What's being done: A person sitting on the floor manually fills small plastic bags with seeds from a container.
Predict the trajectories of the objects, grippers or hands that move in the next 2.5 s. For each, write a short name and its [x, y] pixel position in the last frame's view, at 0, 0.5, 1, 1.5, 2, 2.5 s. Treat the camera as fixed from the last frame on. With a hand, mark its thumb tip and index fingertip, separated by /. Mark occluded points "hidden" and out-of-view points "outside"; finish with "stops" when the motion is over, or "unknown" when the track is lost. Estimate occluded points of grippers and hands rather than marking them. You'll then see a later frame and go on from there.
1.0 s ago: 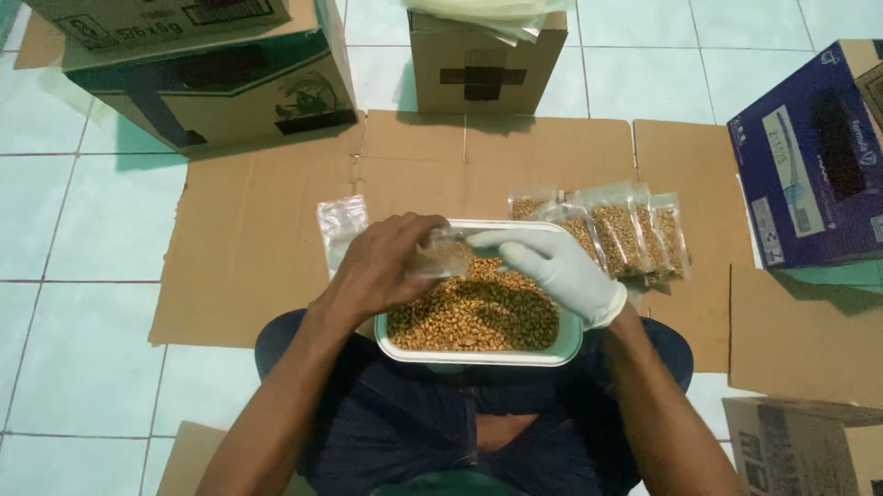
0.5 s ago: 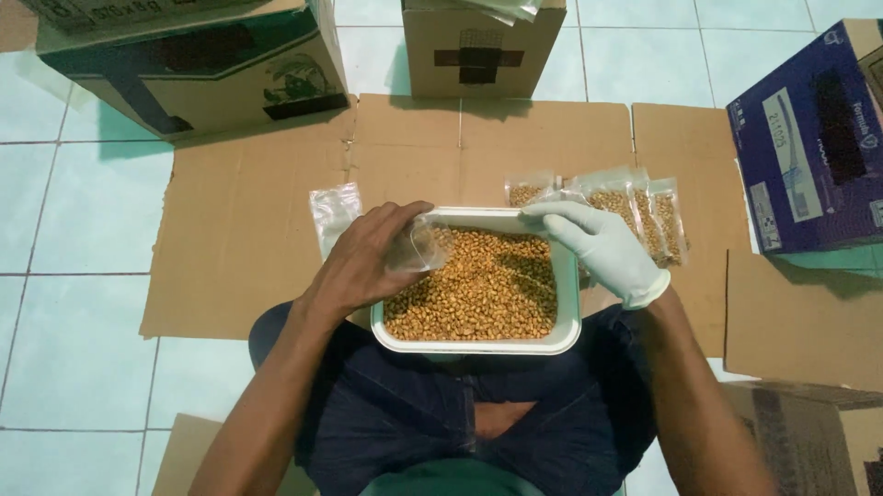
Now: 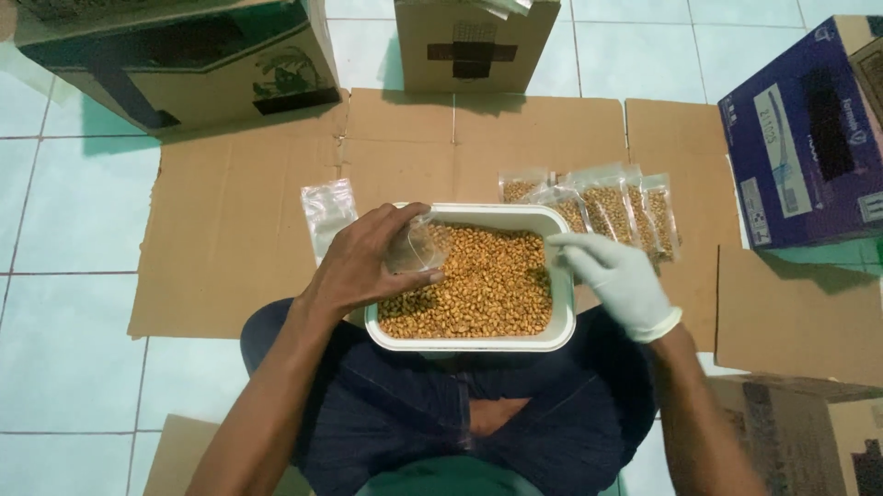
small clear plastic bag: [417, 247] [409, 253] [412, 254] [407, 255] [404, 259] [406, 262]
left hand: [436, 277]/[426, 209] [427, 277]/[423, 213] [430, 278]/[427, 213] [423, 281]/[420, 216] [414, 287]/[415, 219] [418, 292]/[419, 221]
right hand: [568, 251]/[553, 235] [487, 267]/[484, 244] [480, 261]/[489, 256] [479, 262]/[483, 252] [474, 248]/[478, 247] [443, 252]/[441, 241]

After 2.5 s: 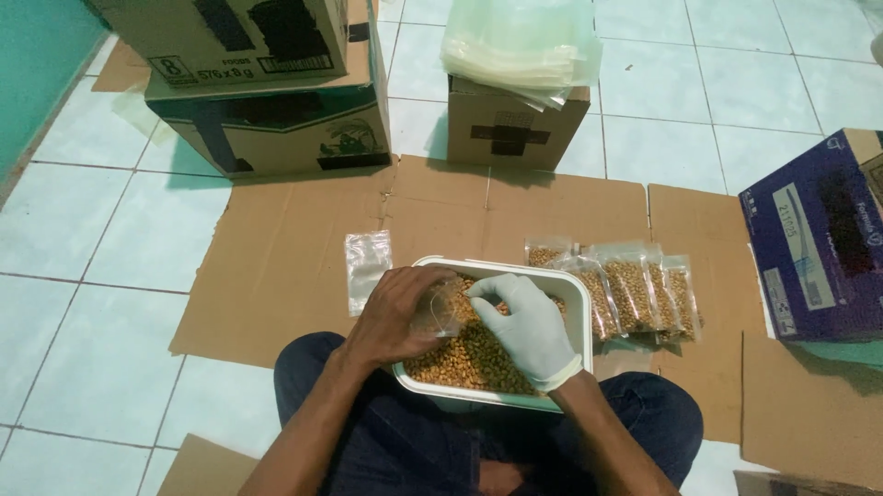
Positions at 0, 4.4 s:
right hand: [473, 303]/[472, 294] outside/[747, 481]

